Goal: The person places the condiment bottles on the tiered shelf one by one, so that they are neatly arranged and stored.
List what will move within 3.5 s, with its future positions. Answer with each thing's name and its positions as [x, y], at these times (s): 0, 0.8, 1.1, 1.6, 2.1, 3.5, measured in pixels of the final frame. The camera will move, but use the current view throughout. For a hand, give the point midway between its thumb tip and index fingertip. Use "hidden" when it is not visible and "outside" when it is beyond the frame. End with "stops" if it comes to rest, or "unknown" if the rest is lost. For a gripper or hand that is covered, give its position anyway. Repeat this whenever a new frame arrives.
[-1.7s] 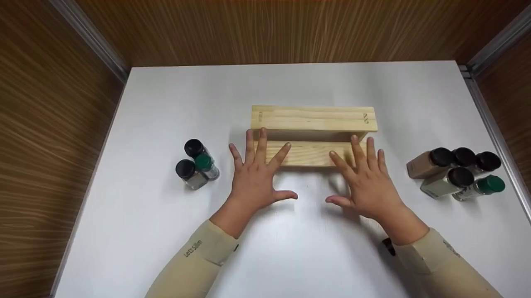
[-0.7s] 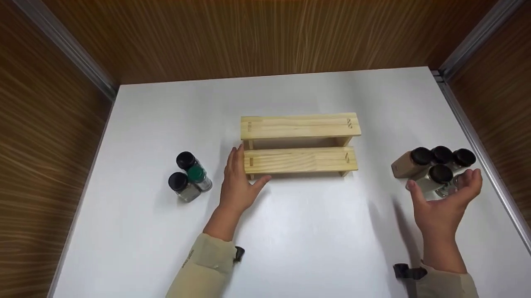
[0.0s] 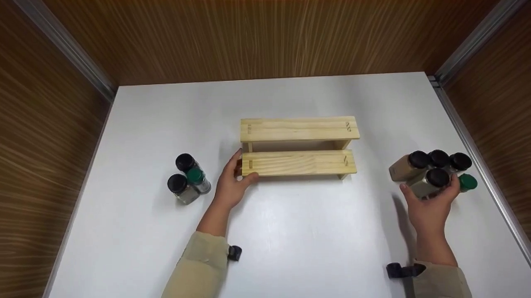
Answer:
black-capped jar of pale green spice: [429, 183] [428, 185] [417, 188] [395, 176] [367, 158] [277, 117]
right hand: [432, 177] [429, 177] [418, 182] [395, 171] [366, 155] [277, 114]

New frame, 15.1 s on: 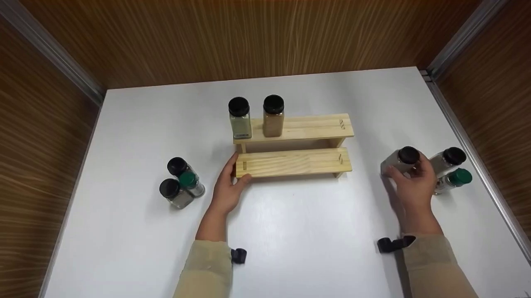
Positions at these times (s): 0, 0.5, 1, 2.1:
black-capped jar of gray spice: [400, 161] [388, 156] [370, 142] [320, 113]
right hand: [401, 157] [389, 152] [372, 139] [321, 108]

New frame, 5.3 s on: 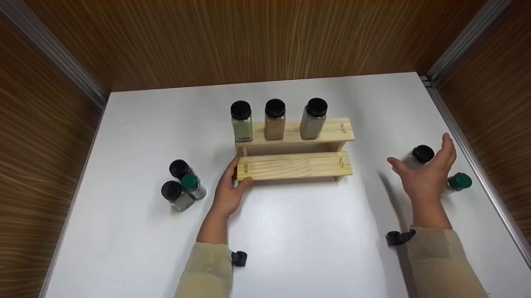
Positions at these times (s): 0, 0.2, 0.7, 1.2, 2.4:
black-capped jar of off-white spice: [417, 158] [417, 158] [415, 159] [401, 159] [373, 117]
right hand: [421, 143] [420, 147] [416, 153] [402, 153] [374, 110]

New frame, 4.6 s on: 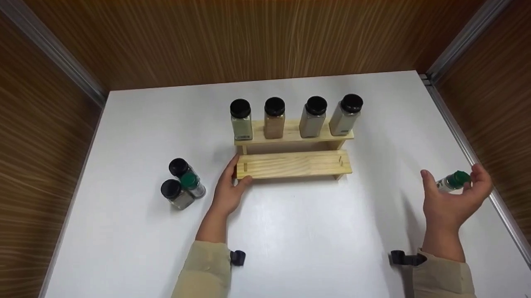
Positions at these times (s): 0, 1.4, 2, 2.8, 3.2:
small green-capped shaker bottle: [451, 183] [436, 180] [395, 169] [329, 148] [282, 149]
right hand: [454, 164] [444, 172] [404, 162] [337, 143] [289, 143]

